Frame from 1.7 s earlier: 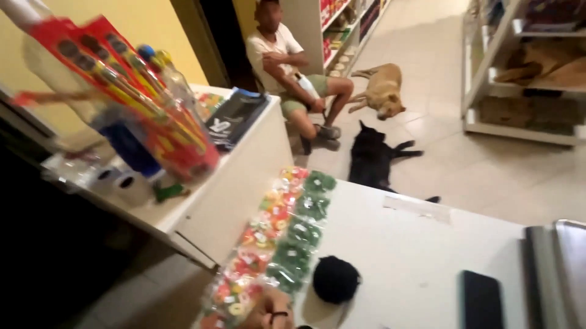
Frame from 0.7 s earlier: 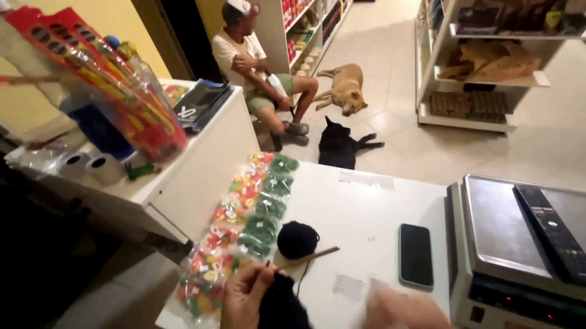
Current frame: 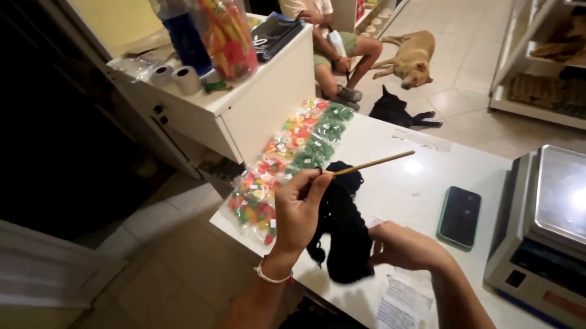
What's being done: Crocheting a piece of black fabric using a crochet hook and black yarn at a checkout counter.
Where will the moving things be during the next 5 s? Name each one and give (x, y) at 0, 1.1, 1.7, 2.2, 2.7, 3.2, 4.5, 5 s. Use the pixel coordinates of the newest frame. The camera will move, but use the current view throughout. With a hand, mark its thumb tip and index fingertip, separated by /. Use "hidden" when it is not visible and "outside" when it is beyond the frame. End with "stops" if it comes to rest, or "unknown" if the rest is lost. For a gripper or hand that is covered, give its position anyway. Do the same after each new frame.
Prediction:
gold crochet hook: (368, 164) (418, 193) (425, 196) (445, 201) (469, 202) (427, 242) (415, 234) (434, 211)
black crocheted fabric: (346, 233) (378, 235) (390, 225) (363, 241) (360, 247) (356, 244) (349, 223) (354, 256)
left hand: (327, 178)/(331, 182) (345, 264)/(339, 258) (378, 255)/(385, 208) (389, 212)/(393, 206) (386, 213)/(392, 204) (379, 208)/(383, 200) (376, 200)/(372, 194) (377, 242)/(389, 228)
right hand: (368, 265)/(360, 261) (395, 185)/(395, 183) (399, 188)/(400, 185) (425, 197)/(425, 187) (443, 200)/(482, 189) (396, 231)/(426, 238) (388, 229)/(407, 223) (421, 218)/(446, 200)

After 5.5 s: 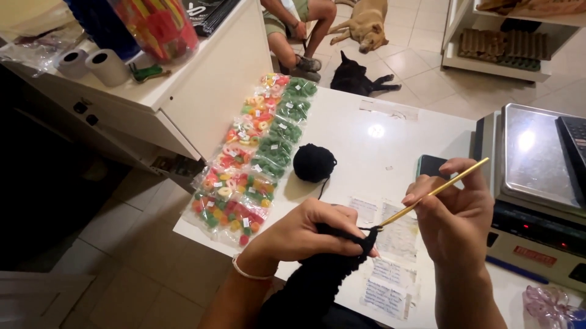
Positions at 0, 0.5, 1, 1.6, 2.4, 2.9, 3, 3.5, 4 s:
gold crochet hook: (432, 194) (448, 203) (412, 233) (431, 197) (389, 212) (438, 196) (430, 194) (410, 192) (390, 186)
black crocheted fabric: (320, 279) (330, 256) (335, 235) (355, 236) (347, 244) (332, 279) (328, 279) (341, 244) (329, 248)
left hand: (354, 252)/(368, 238) (367, 225)/(372, 216) (359, 199)/(356, 190) (364, 201)/(367, 203) (370, 203)/(370, 189) (361, 260)/(370, 249) (356, 262)/(368, 251) (364, 215)/(358, 219) (337, 207)/(334, 219)
right hand: (423, 198)/(442, 172) (419, 203)/(460, 193) (379, 219)/(406, 227) (402, 198)/(441, 186) (366, 216)/(388, 230) (422, 208)/(443, 176) (421, 201)/(436, 170) (387, 200)/(414, 187) (380, 217)/(364, 160)

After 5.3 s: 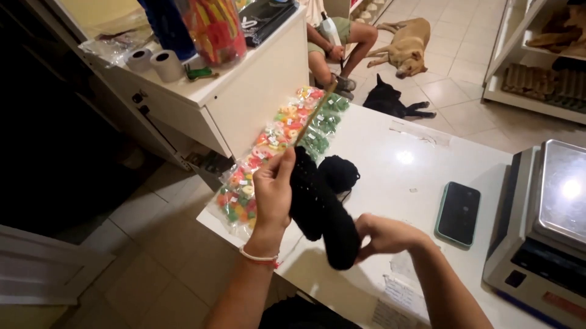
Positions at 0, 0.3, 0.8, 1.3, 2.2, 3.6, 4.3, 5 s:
gold crochet hook: (313, 116) (364, 152) (417, 203) (430, 192) (400, 225) (432, 225) (430, 211) (426, 267)
black crocheted fabric: (325, 210) (340, 216) (368, 251) (353, 243) (350, 242) (363, 261) (342, 282) (340, 251)
left hand: (291, 147)/(303, 156) (332, 174)/(338, 178) (381, 239)/(371, 205) (368, 212)/(370, 211) (369, 215)/(363, 204) (372, 239)/(380, 216) (365, 272)/(374, 259) (371, 229)/(363, 217)
right hand: (348, 267)/(344, 260) (367, 209)/(360, 184) (392, 195)/(383, 193) (425, 184)/(422, 183) (368, 218)/(385, 215) (415, 231)/(446, 221) (426, 208)/(432, 206) (397, 253)/(405, 260)

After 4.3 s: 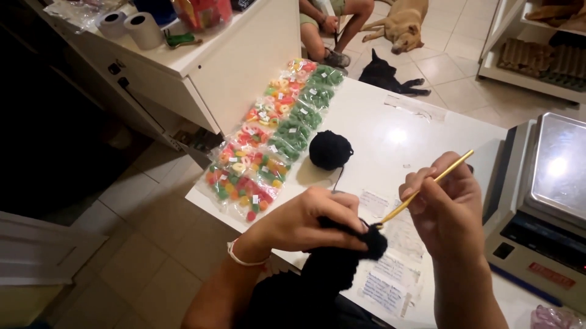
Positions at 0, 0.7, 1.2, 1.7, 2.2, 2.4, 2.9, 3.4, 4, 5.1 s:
gold crochet hook: (427, 187) (421, 244) (411, 191) (427, 182) (413, 236) (384, 236) (381, 217) (432, 218) (431, 208) (401, 242)
black crocheted fabric: (334, 260) (333, 230) (359, 217) (336, 218) (334, 234) (326, 236) (331, 239) (336, 279) (327, 263) (340, 232)
left hand: (358, 250)/(367, 237) (365, 207)/(357, 194) (367, 193)/(374, 176) (352, 193)/(356, 175) (348, 187)/(337, 190) (346, 192)/(336, 193) (352, 207)/(354, 193) (352, 266)/(360, 254) (363, 241)/(367, 230) (356, 196)/(347, 183)
right hand: (423, 184)/(430, 182) (392, 230)/(400, 238) (388, 191)/(418, 200) (418, 179)/(434, 177) (399, 238)/(427, 242) (375, 244)/(401, 250) (367, 223)/(370, 217) (433, 217)/(442, 207) (425, 201)/(441, 201) (376, 231)/(397, 243)

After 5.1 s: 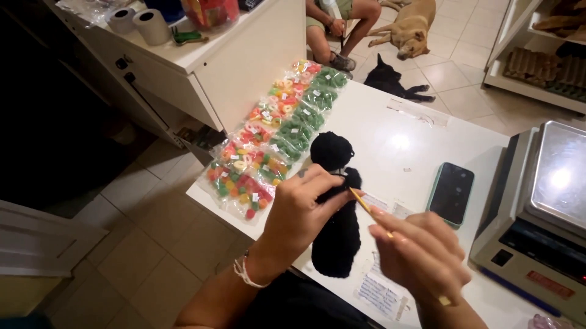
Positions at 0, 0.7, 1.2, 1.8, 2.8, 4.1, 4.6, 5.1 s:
gold crochet hook: (396, 241) (378, 240) (407, 208) (425, 191) (424, 200) (434, 183) (442, 246) (427, 221)
black crocheted fabric: (337, 230) (338, 227) (361, 232) (336, 222) (345, 262) (371, 230) (362, 233) (376, 227)
left hand: (353, 195)/(345, 182) (354, 195)/(348, 181) (371, 207)/(372, 194) (358, 199)/(356, 188) (361, 253)/(345, 243) (369, 212)/(377, 200) (375, 210)/(373, 202) (383, 208)/(385, 199)
right hand: (372, 230)/(391, 241) (357, 217)/(370, 225) (393, 207)/(409, 206) (413, 187)/(431, 188) (419, 202)/(433, 188) (435, 183)/(434, 179) (422, 230)/(446, 236) (400, 207)/(416, 204)

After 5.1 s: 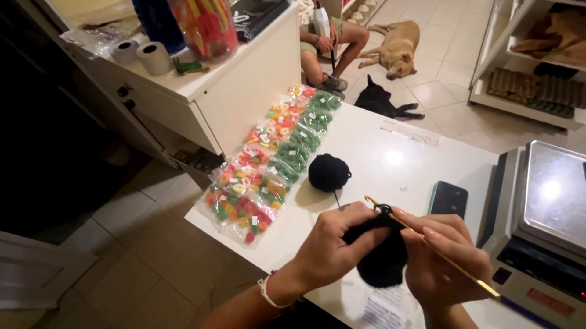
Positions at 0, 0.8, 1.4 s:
gold crochet hook: (430, 245) (423, 246) (411, 211)
black crocheted fabric: (380, 251) (344, 245) (356, 277)
left hand: (386, 231)/(388, 223) (361, 211)/(357, 204) (367, 251)/(358, 256)
right hand: (403, 230)/(419, 228) (398, 237)/(396, 239) (405, 214)/(416, 203)

